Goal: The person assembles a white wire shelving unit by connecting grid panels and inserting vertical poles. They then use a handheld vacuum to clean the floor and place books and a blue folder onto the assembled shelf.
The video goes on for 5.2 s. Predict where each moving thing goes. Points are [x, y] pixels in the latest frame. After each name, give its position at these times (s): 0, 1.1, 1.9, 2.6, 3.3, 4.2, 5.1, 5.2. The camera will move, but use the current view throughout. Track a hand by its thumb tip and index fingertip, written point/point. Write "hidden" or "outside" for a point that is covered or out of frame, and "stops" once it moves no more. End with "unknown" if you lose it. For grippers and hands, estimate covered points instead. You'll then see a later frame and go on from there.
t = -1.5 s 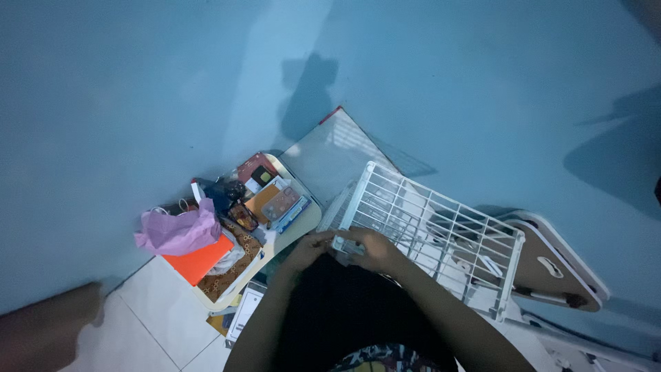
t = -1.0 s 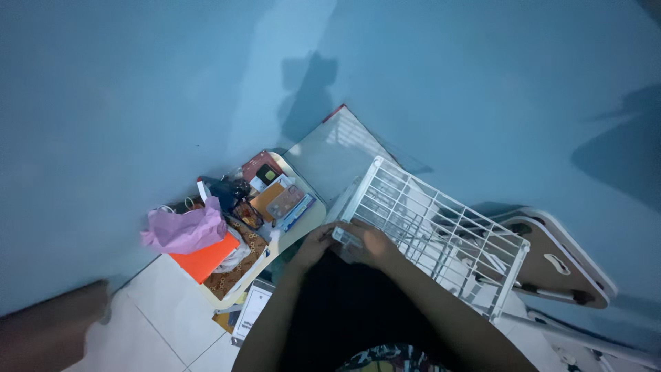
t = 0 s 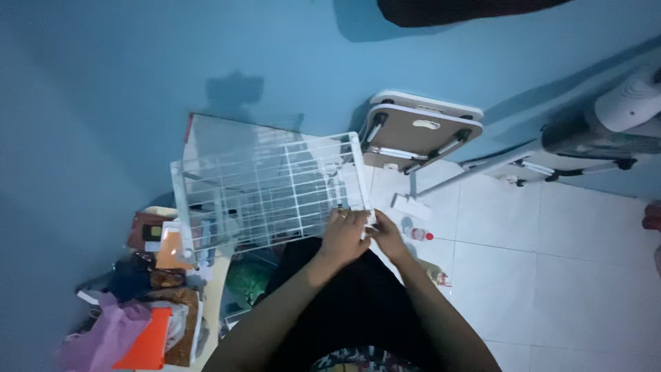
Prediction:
white wire shelving unit: [271, 196] [267, 202] [276, 198] [285, 206] [287, 213] [278, 213] [280, 189] [286, 188]
left hand: [368, 238]/[366, 215] [371, 228]/[375, 203] [376, 231]/[382, 209] [377, 145]/[370, 129] [382, 146]/[376, 130] [370, 145]/[365, 125] [318, 196]/[301, 176] [320, 195]/[303, 176]
right hand: [372, 231]/[369, 210] [362, 226]/[356, 219] [374, 221]/[366, 213] [366, 160]/[363, 146] [366, 157]/[359, 146] [368, 149]/[360, 147] [328, 191]/[332, 162] [330, 193]/[334, 164]

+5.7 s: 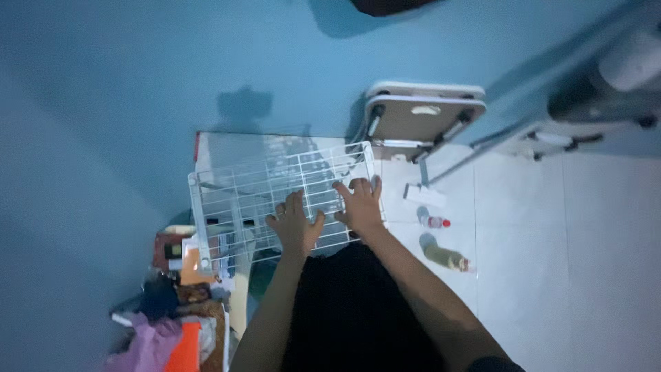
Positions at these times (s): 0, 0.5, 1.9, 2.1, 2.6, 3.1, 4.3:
white wire shelving unit: [287, 205] [389, 188] [332, 208] stops
white stick vacuum cleaner: [576, 101] [576, 101] [596, 155] [640, 145] outside [439, 287] [253, 324]
left hand: [319, 213]/[300, 193] [404, 199]/[394, 180] [547, 184]/[546, 168] [575, 176]/[583, 162] [618, 206]/[603, 175] [428, 272]/[417, 248] [284, 287]/[285, 280]
right hand: [338, 218]/[336, 186] [428, 213]/[430, 182] [570, 170]/[580, 157] [607, 161]/[618, 148] outside [404, 299]/[447, 250] outside/[304, 328]

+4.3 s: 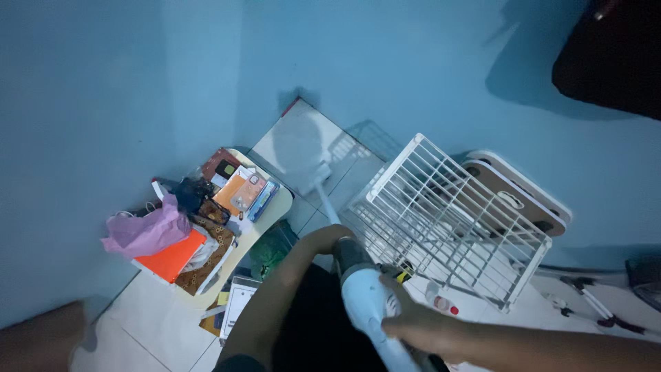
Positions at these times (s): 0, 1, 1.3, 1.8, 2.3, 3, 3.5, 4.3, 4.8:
white stick vacuum cleaner: [351, 256] [317, 179] [314, 146] [309, 154] [308, 143] [301, 140] [339, 137] [372, 119] [402, 153]
left hand: [347, 253]/[349, 247] [317, 180]/[325, 184] [310, 156]/[318, 159] [305, 168]/[314, 170] [304, 164]/[316, 165] [298, 160]/[311, 162] [330, 156]/[341, 154] [342, 136]/[358, 138] [380, 162]/[400, 164]
right hand: [388, 332]/[388, 281] [335, 218]/[337, 196] [314, 192]/[315, 175] [312, 195]/[311, 186] [312, 172]/[312, 166] [301, 167]/[301, 164] [361, 172]/[354, 159] [404, 164]/[396, 149] [439, 184]/[431, 181]

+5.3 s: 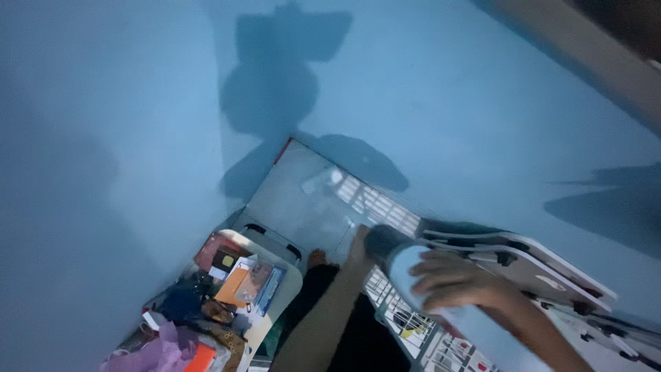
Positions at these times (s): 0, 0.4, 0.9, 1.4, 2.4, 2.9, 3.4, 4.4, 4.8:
white stick vacuum cleaner: [385, 245] [351, 241] [350, 263] [357, 285] [351, 322] [361, 343] [364, 313] [405, 245] [458, 252]
left hand: [362, 224]/[383, 224] [335, 220]/[352, 222] [339, 244]/[354, 246] [344, 261]/[361, 262] [342, 292]/[363, 292] [354, 319]/[378, 322] [357, 283]/[374, 288] [389, 230]/[402, 235] [453, 241]/[466, 247]
right hand: [431, 317]/[425, 309] [374, 313]/[369, 299] [372, 323]/[364, 318] [378, 366]/[372, 357] outside outside outside [461, 289]/[449, 295] [506, 293]/[498, 289]

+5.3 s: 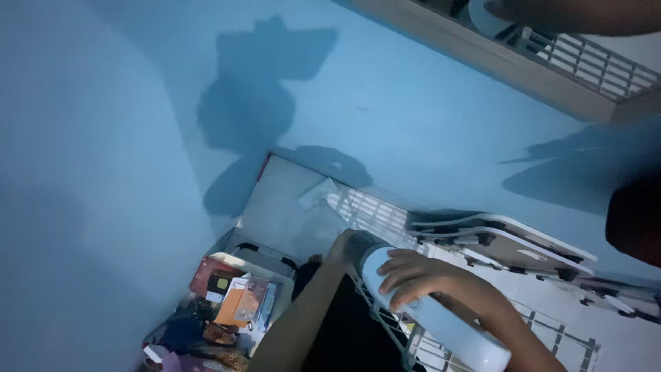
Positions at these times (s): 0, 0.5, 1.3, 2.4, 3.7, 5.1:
white stick vacuum cleaner: [364, 249] [320, 239] [332, 243] [391, 261] [304, 259] [333, 264]
left hand: [360, 233]/[376, 236] [315, 220]/[328, 222] [328, 230]/[338, 226] [383, 252]/[393, 260] [297, 235]/[309, 238] [327, 240]/[338, 243]
right hand: [407, 310]/[397, 309] [351, 304]/[343, 308] [365, 303]/[360, 309] [400, 313]/[392, 298] [320, 337]/[305, 335] [352, 335]/[349, 338]

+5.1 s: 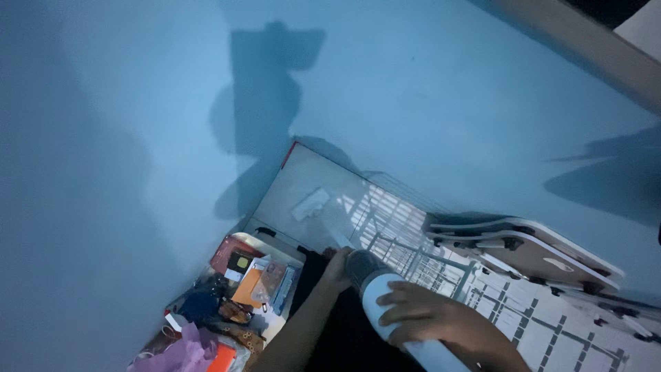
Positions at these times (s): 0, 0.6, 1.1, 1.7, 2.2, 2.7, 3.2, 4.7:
white stick vacuum cleaner: [365, 269] [346, 234] [342, 194] [355, 205] [373, 238] [377, 247] [398, 244] [374, 265]
left hand: [352, 246]/[363, 250] [340, 215]/[348, 219] [336, 184]/[353, 181] [341, 189]/[360, 190] [356, 220]/[378, 223] [362, 226]/[372, 227] [372, 219]/[378, 217] [356, 236]/[365, 241]
right hand: [400, 340]/[395, 343] [375, 305]/[368, 308] [400, 251]/[366, 237] [415, 261]/[386, 243] [429, 296]/[406, 281] [435, 301]/[424, 268] [467, 318]/[471, 289] [446, 357]/[426, 336]

